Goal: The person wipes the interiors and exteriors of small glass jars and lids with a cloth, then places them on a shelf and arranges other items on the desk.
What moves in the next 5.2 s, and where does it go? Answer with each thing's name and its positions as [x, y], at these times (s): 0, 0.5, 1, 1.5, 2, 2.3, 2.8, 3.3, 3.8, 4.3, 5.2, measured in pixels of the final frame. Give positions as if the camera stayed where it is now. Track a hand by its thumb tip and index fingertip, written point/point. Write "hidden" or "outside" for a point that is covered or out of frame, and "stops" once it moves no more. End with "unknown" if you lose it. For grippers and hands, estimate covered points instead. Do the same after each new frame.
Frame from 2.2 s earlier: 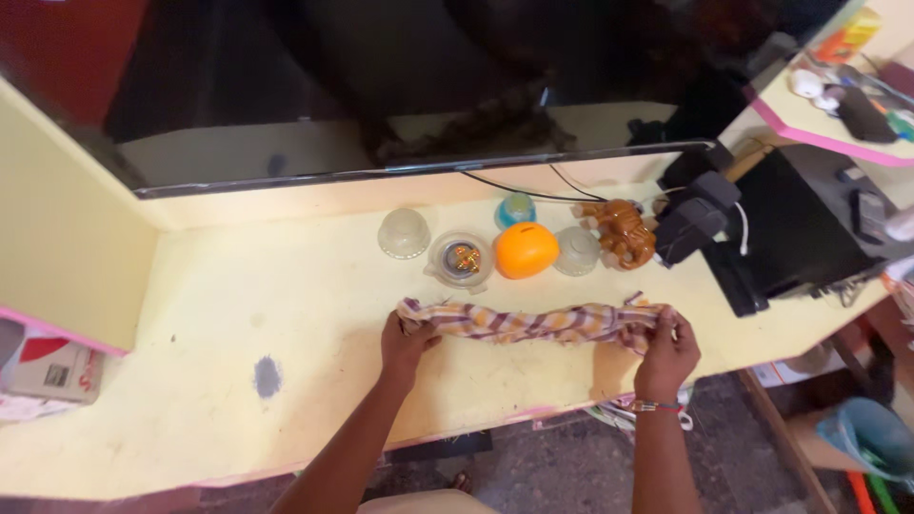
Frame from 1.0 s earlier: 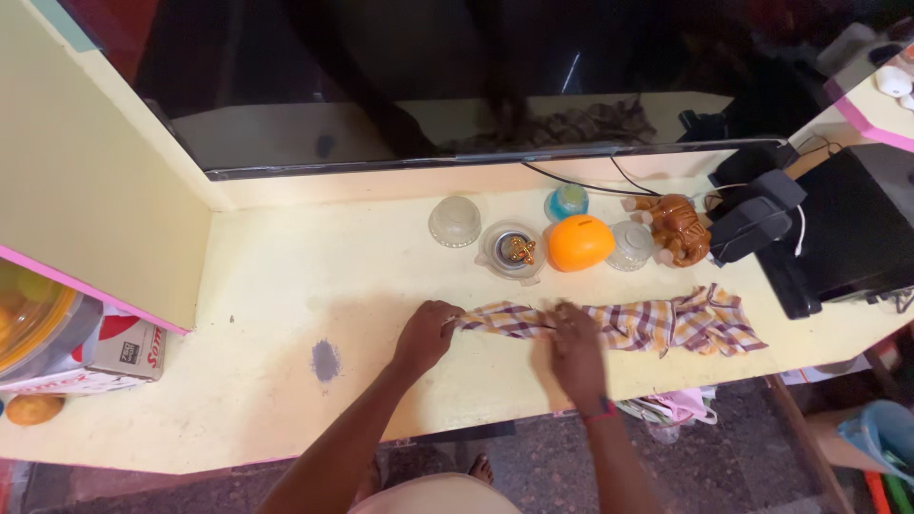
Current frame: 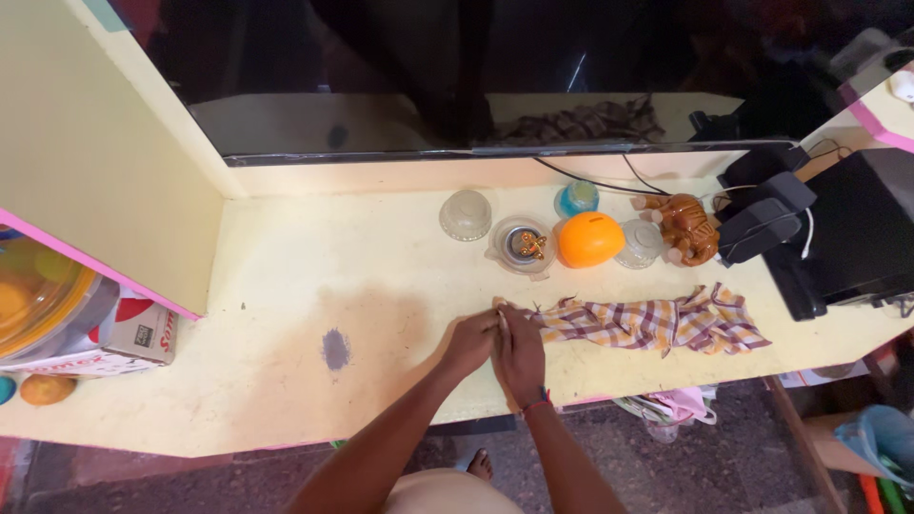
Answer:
checkered cloth: [638, 323] [610, 321] [607, 323] [609, 324] [604, 324] [601, 325] [624, 319] [633, 322] [716, 330] [728, 340] [733, 349]
left hand: [496, 326]/[503, 314] [445, 325]/[452, 298] [459, 309]/[462, 304] [455, 310]/[463, 307] [450, 312]/[456, 306] [440, 341]/[449, 327] [451, 315]/[454, 307] [488, 325]/[486, 314] [489, 320]/[485, 317] [489, 320]/[483, 317] [484, 233]/[438, 195]
right hand: [502, 321]/[501, 306] [467, 330]/[462, 297] [471, 343]/[483, 298] [492, 329]/[488, 309] [510, 328]/[506, 310] [492, 352]/[502, 321] [557, 340]/[570, 313] [517, 331]/[507, 312] [605, 317]/[608, 295] [647, 311]/[649, 288] [659, 303]/[663, 287]

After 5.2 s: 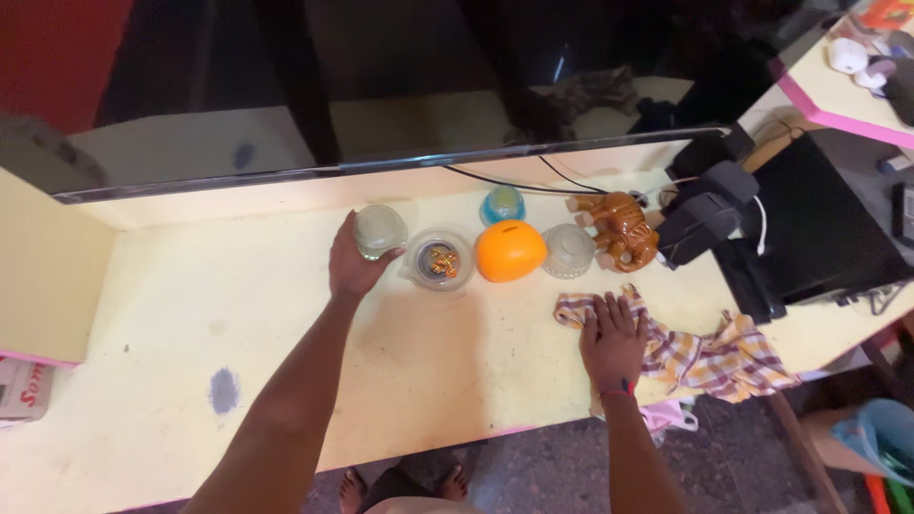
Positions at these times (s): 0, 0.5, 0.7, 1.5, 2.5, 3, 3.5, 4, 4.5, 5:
small blue glass cup: [503, 204] [503, 204] [503, 204] [503, 204] [524, 202] [519, 203] [480, 206] [472, 201] [454, 200] [408, 218]
small blue glass cup: hidden hidden hidden hidden hidden hidden [486, 221] [481, 215] [468, 207] [425, 219]
left hand: [400, 251]/[349, 213] [395, 253]/[352, 213] [396, 254]/[354, 214] [499, 201]/[468, 191] [542, 216]/[503, 200] [532, 214]/[498, 200] [491, 209]/[463, 211] [478, 196]/[454, 211] [455, 194]/[448, 208] [402, 216]/[406, 228]

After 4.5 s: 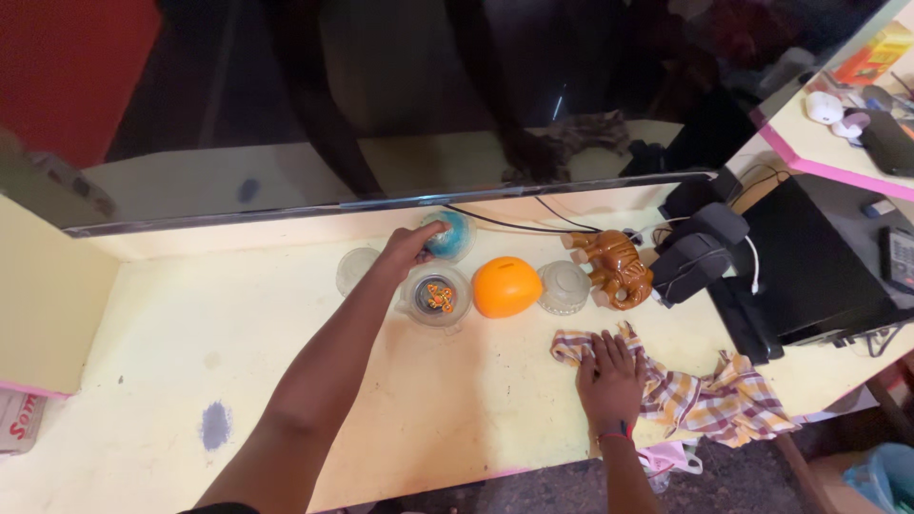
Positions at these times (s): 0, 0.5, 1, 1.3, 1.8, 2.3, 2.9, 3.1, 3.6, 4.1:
checkered cloth: [680, 395] [678, 384] [573, 359] [509, 345] [544, 337] [543, 339] [543, 339] [535, 339] [509, 366] [514, 367]
small blue glass cup: [444, 233] [399, 251] [303, 314] [302, 324] [321, 329] [342, 321] [270, 318] [267, 322] [277, 308] [267, 301]
small blue glass cup: [458, 240] [415, 252] [320, 316] [318, 326] [331, 340] [346, 337] [339, 330] stops
left hand: [446, 227]/[439, 241] [393, 249]/[397, 260] [302, 313]/[304, 324] [302, 323]/[297, 338] [326, 332]/[309, 344] [355, 327]/[329, 330] [285, 326]/[258, 336] [287, 330]/[254, 328] [291, 316]/[261, 299] [344, 351]/[302, 303]
right hand: [588, 353]/[594, 334] [589, 347]/[594, 331] [457, 377]/[450, 352] [377, 368]/[368, 347] [454, 359]/[457, 339] [450, 359]/[454, 338] [450, 358]/[453, 338] [445, 362]/[449, 343] [404, 389]/[399, 373] [423, 398]/[423, 373]

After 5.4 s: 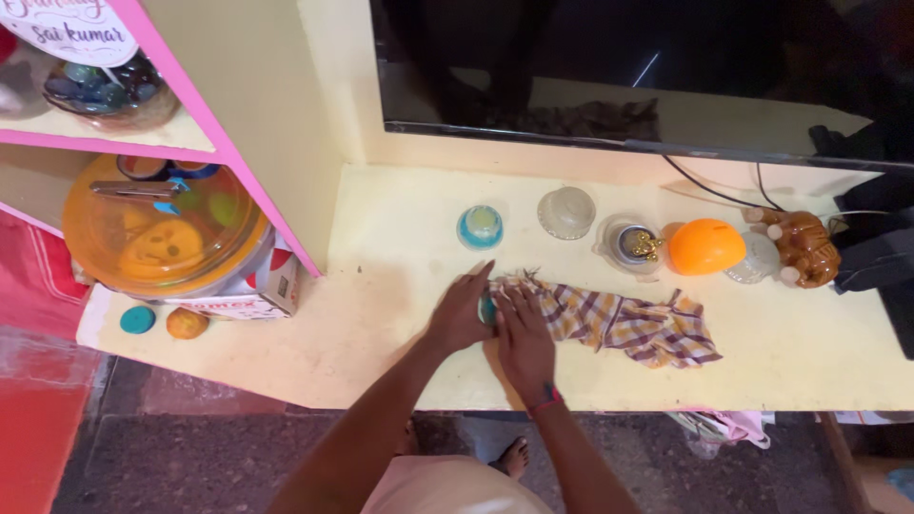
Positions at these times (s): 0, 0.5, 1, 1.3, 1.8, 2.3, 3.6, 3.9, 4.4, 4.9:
small blue glass cup: [488, 307] [488, 306] [491, 311] [494, 311] [490, 306] [505, 301] stops
left hand: [500, 324]/[491, 259] [497, 322]/[488, 257] [511, 342]/[487, 261] [508, 333]/[487, 258] [496, 327]/[491, 260] [512, 336]/[495, 261] [507, 338]/[493, 267] stops
right hand: [501, 313]/[497, 294] [488, 309]/[488, 300] [500, 281]/[494, 305] [497, 277]/[493, 298] [503, 329]/[494, 301] [538, 324]/[535, 297] [527, 330]/[537, 310] [536, 315]/[541, 295] [529, 292]/[521, 286] [529, 291]/[524, 282]

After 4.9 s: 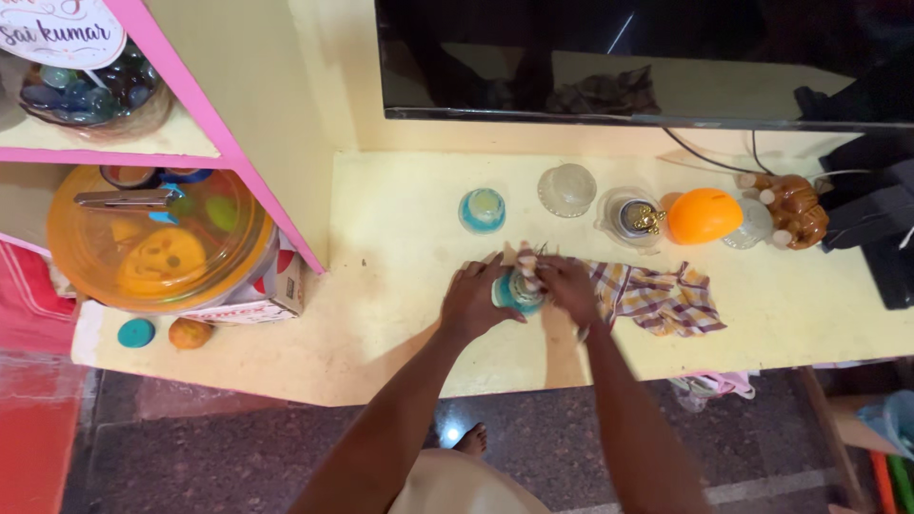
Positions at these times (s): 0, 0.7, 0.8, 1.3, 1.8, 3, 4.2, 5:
checkered cloth: [636, 293] [621, 299] [621, 297] [618, 299] [622, 302] [632, 301] [613, 295] [614, 305]
small blue glass cup: [520, 290] [504, 287] [503, 287] [519, 283] [505, 284] [514, 281] [512, 276] [499, 284]
left hand: [522, 323]/[504, 256] [509, 300]/[493, 246] [513, 307]/[488, 241] [514, 307]/[490, 244] [506, 299]/[493, 244] [516, 311]/[496, 249] [514, 306]/[489, 239] [511, 300]/[487, 242]
right hand: [540, 271]/[533, 263] [509, 292]/[508, 286] [507, 285]/[508, 279] [522, 308]/[515, 287] [515, 284]/[523, 256] [570, 258]/[568, 244] [534, 307]/[535, 280] [504, 272]/[516, 256]

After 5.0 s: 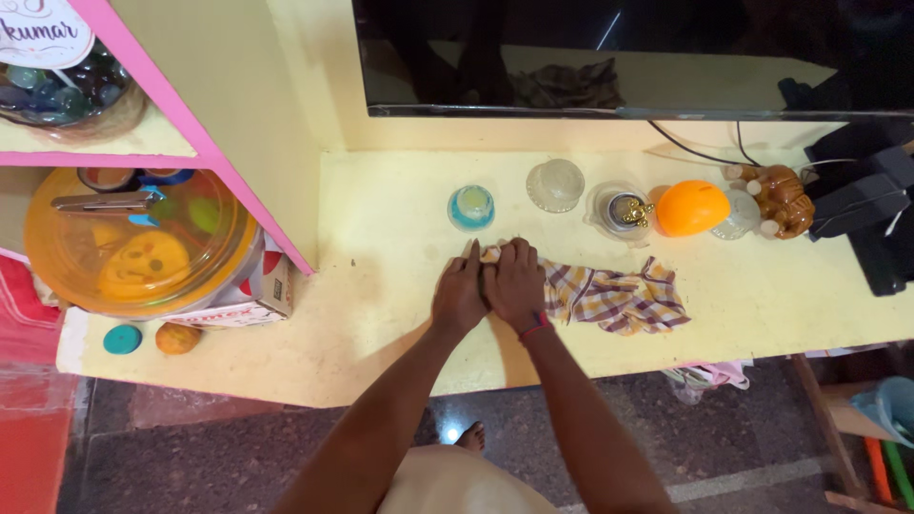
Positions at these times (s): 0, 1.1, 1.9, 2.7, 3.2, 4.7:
checkered cloth: [600, 296] [604, 299] [601, 301] [607, 290] [616, 299] [600, 315]
small blue glass cup: [486, 278] [499, 269] [489, 275] [492, 277] [503, 273] hidden
right hand: [490, 266]/[502, 250] [514, 290]/[511, 262] [506, 260]/[515, 243] [485, 245]/[487, 263] [526, 264]/[521, 245] [493, 269]/[499, 249]

